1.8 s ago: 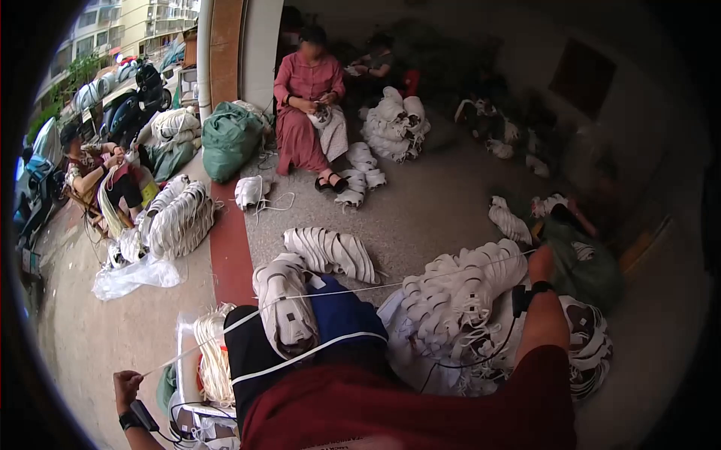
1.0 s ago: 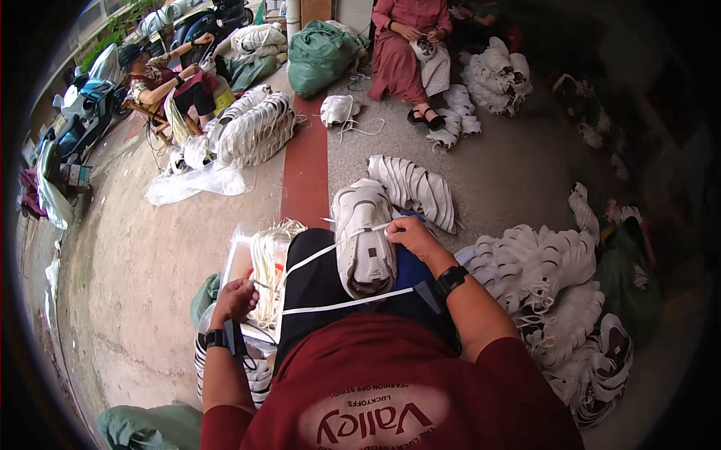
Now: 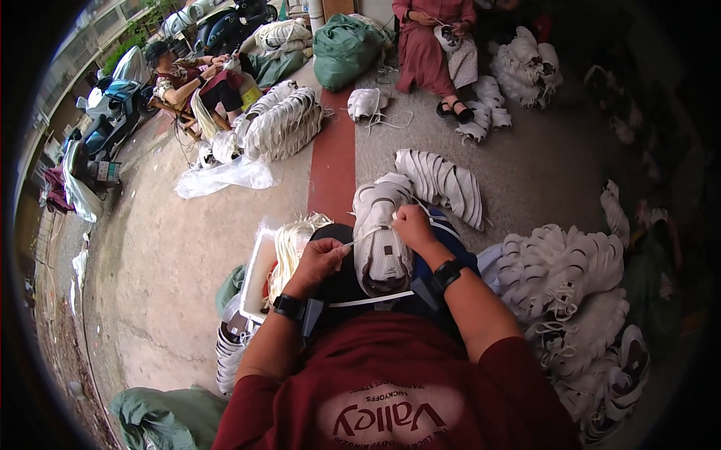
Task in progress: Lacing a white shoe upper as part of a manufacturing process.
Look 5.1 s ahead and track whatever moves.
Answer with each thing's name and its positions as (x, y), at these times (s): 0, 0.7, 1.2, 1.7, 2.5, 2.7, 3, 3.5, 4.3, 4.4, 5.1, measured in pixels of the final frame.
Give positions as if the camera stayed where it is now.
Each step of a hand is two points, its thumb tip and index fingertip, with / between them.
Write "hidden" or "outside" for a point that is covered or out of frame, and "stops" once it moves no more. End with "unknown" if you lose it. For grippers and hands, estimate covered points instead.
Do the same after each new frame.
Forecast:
white shoe upper: (382, 238) (385, 213) (385, 223) (380, 230) (379, 219) (382, 217) (380, 216) (381, 218) (380, 237) (383, 236) (377, 231)
white shoelace: (373, 231) (387, 220) (375, 229) (368, 231) (377, 223) (376, 224) (374, 227) (369, 229) (390, 228) (393, 227) (376, 236)
left hand: (346, 248)/(345, 255) (391, 239)/(389, 237) (374, 269)/(373, 264) (358, 235)/(357, 241) (374, 224)/(369, 224) (376, 226)/(368, 227) (376, 236)/(369, 234) (372, 237)/(370, 236) (378, 260)/(375, 256) (380, 268)/(378, 263) (375, 242)/(373, 236)
right hand: (394, 220)/(398, 222) (401, 232)/(396, 228) (392, 231)/(395, 232) (381, 239)/(382, 229) (384, 240)/(381, 225) (387, 235)/(382, 226) (382, 232)/(379, 229) (373, 235)/(375, 232) (441, 206)/(432, 204) (440, 210)/(431, 205) (383, 244)/(380, 251)

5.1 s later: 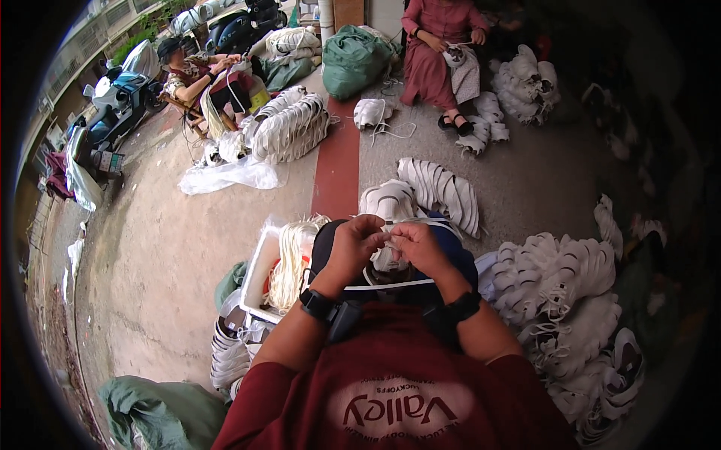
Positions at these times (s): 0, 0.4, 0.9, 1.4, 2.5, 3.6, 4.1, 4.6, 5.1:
white shoelace: (386, 229) (391, 233) (383, 228) (486, 196) (385, 276) (388, 274) (387, 274) (383, 276) (404, 312)
left hand: (385, 235)/(384, 230) (385, 243)/(385, 243) (374, 246)/(371, 243) (380, 252)/(383, 235) (417, 274)/(405, 276) (417, 275)/(409, 275) (416, 276)/(409, 274) (425, 278)/(410, 283) (420, 307)/(410, 302)
right hand: (392, 237)/(389, 244) (388, 248)/(387, 254) (384, 231)/(388, 237) (657, 126)/(611, 114) (393, 223)/(393, 225) (411, 221)/(413, 223) (407, 219)/(412, 225) (387, 218)/(406, 224) (406, 219)/(415, 228)

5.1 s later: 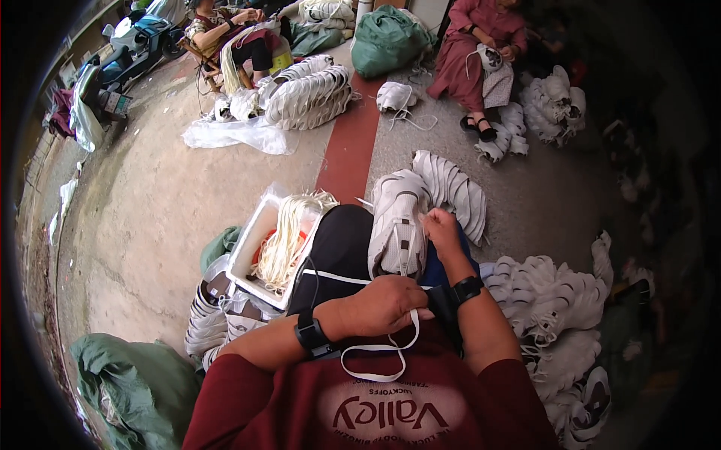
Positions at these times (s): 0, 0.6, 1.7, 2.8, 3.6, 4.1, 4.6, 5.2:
white shoelace: (403, 315) (412, 315) (402, 226) (402, 219) (398, 219) (391, 224) stops
left hand: (426, 317)/(416, 310) (435, 328)/(424, 320) (392, 245)/(395, 215) (250, 217)/(250, 218) (203, 240)/(202, 245) (208, 221)/(207, 226) (276, 237)/(273, 247) (245, 295)/(243, 294)
right hand: (419, 216)/(425, 227) (409, 244)/(412, 240) (404, 244)/(412, 218) (533, 245)/(532, 245) (600, 292)/(602, 293) (553, 260)/(555, 262) (420, 224)/(424, 230) (416, 225)/(422, 228)

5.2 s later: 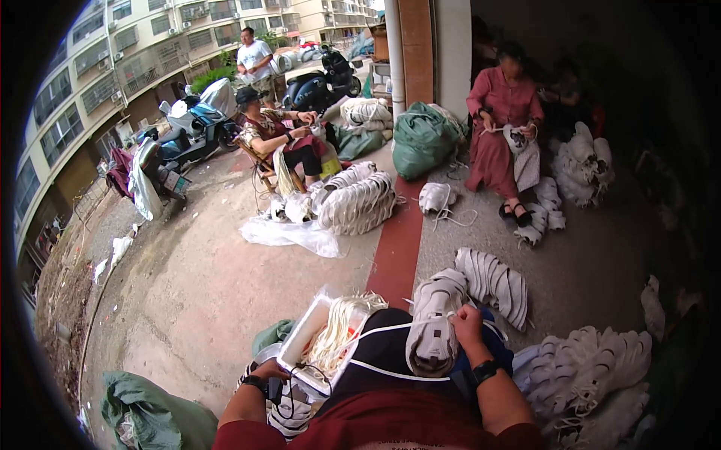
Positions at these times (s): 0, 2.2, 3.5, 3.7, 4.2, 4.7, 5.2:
white shoelace: (428, 321) (424, 310) (424, 318) (423, 315) (454, 308) (453, 313) (434, 322)
left hand: (293, 375)/(291, 375) (423, 309)/(420, 310) (424, 321)/(424, 319) (422, 324)/(423, 320) (417, 324)/(415, 322) (431, 329)/(427, 326) (287, 329)/(285, 326)
right hand: (453, 318)/(458, 320) (434, 325)/(433, 313) (429, 322)/(431, 319) (426, 323)/(426, 321) (508, 289)/(502, 300) (503, 300)/(498, 311) (561, 354)/(563, 356)

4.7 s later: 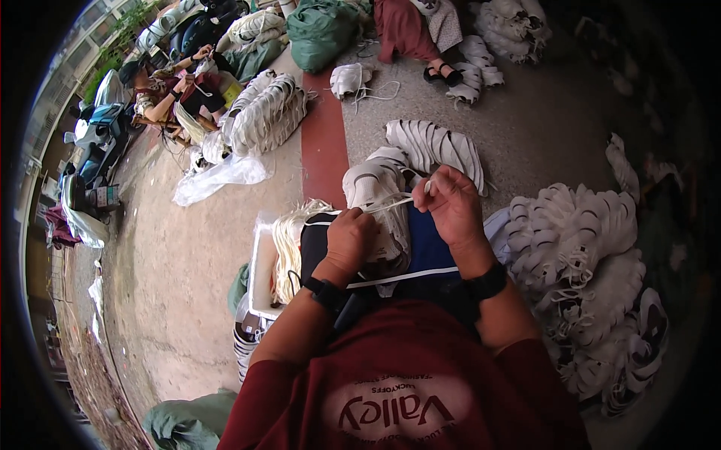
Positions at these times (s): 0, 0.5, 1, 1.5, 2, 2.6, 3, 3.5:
white shoe upper: (377, 214) (377, 218) (380, 215) (378, 215) (377, 217) (367, 225) (366, 228) (375, 220)
white shoelace: (389, 204) (376, 218) (380, 211) (377, 212) (377, 216) (365, 223) (365, 222) (373, 217)
left hand: (374, 227)/(368, 225) (239, 282)/(236, 278) (363, 211)/(361, 212) (358, 213)/(357, 217) (322, 225)/(319, 230) (245, 281)/(242, 273) (227, 287)/(225, 287) (213, 306)/(214, 302)
right hand: (443, 173)/(441, 190) (537, 225)/(541, 228) (395, 202)/(396, 205) (393, 204)/(406, 210) (453, 206)/(456, 206) (531, 199)/(531, 201) (542, 170)/(544, 171) (605, 214)/(606, 215)

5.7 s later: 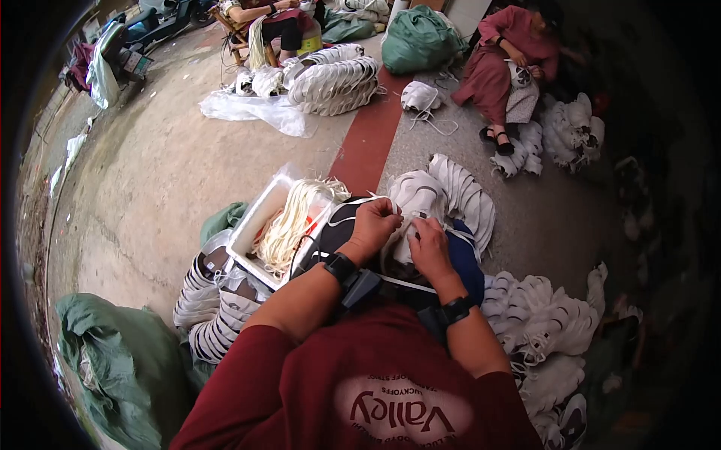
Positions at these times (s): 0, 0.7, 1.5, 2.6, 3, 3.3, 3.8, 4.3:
white shoelace: (400, 214) (405, 219) (419, 232) (424, 228) (432, 232) stops
left hand: (400, 216)/(397, 218) (403, 224)/(395, 225) (396, 231)/(395, 225) (405, 245)/(404, 240) (403, 243)/(401, 239) stops
right hand: (411, 237)/(413, 224) (419, 232)/(414, 223) (443, 244)/(444, 243) (440, 242)/(437, 241) (452, 244)/(447, 242) (453, 248)/(449, 247) stops

